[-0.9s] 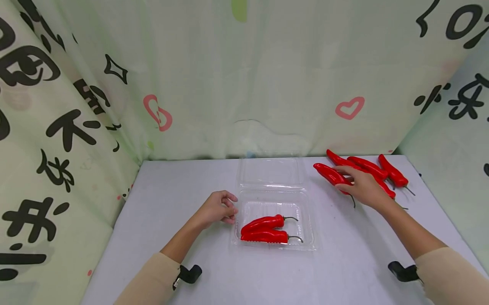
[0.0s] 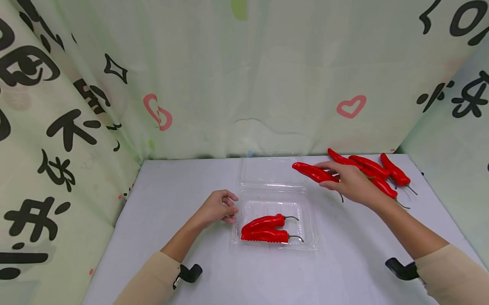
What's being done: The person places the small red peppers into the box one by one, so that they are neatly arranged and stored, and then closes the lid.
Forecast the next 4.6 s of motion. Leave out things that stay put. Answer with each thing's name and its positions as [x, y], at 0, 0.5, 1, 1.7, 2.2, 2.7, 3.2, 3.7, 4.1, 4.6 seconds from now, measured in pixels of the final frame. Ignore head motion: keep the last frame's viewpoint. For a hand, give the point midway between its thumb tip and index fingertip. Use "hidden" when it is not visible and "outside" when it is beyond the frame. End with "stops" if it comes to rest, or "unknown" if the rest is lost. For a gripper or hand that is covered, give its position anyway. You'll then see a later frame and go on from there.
red chili pepper: [313, 173] [295, 176] [277, 184] [262, 200] [261, 207] [261, 210] stops
right hand: [323, 176] [305, 179] [287, 187] [271, 202] [269, 208] [269, 209] [269, 211] [271, 211] [275, 209] [276, 209]

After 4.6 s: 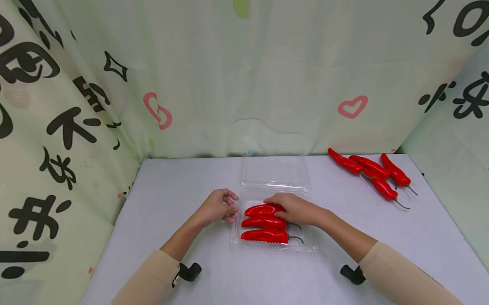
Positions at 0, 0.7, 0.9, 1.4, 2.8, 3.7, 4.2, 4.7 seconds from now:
right hand: [276, 209] [276, 211] [276, 211] [276, 210] [291, 196] [345, 173] [373, 173] [381, 180]

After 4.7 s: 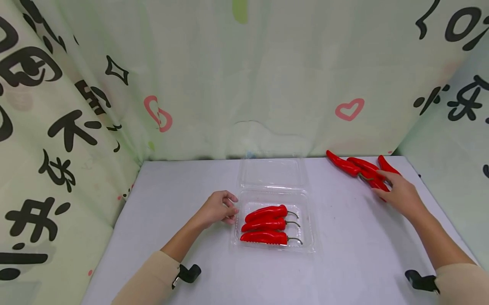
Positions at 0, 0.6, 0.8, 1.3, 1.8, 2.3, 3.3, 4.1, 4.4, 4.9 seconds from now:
red chili pepper: [377, 185] [377, 185] [377, 185] [378, 186] [378, 185] [378, 182] [375, 179] [341, 171] [324, 175] [299, 181]
right hand: [378, 182] [378, 184] [378, 186] [378, 186] [380, 186] [382, 185] [379, 181] [349, 175] [334, 180] [310, 185]

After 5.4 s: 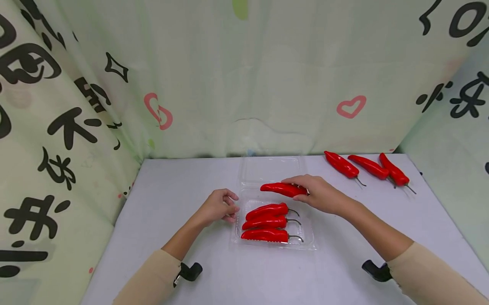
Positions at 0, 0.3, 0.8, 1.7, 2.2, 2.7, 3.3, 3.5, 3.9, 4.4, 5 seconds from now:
red chili pepper: [283, 189] [276, 191] [269, 197] stops
right hand: [294, 191] [287, 193] [280, 198] stops

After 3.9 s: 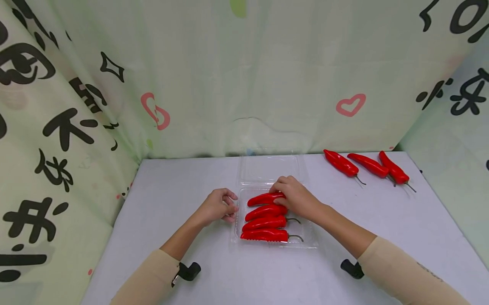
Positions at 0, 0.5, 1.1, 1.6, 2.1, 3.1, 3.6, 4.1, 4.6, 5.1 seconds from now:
right hand: [278, 198] [278, 198] [279, 198] [277, 198] [278, 198] [278, 197] [293, 189] [318, 178] [338, 173] [344, 162]

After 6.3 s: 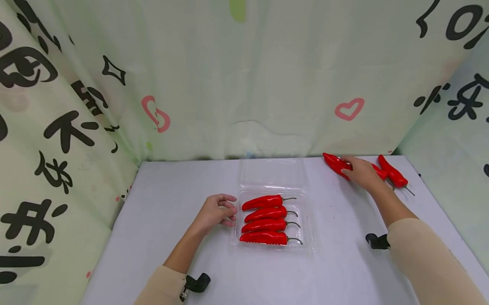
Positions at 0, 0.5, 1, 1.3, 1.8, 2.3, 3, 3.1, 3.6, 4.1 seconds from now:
red chili pepper: [338, 166] [338, 167] [336, 167] [336, 168] [339, 170] [335, 174] [316, 181] [313, 182] [296, 190] [283, 202]
right hand: [345, 165] [347, 168] [345, 170] [345, 172] [348, 174] [343, 179] [327, 185] [323, 186] [307, 193] [293, 204]

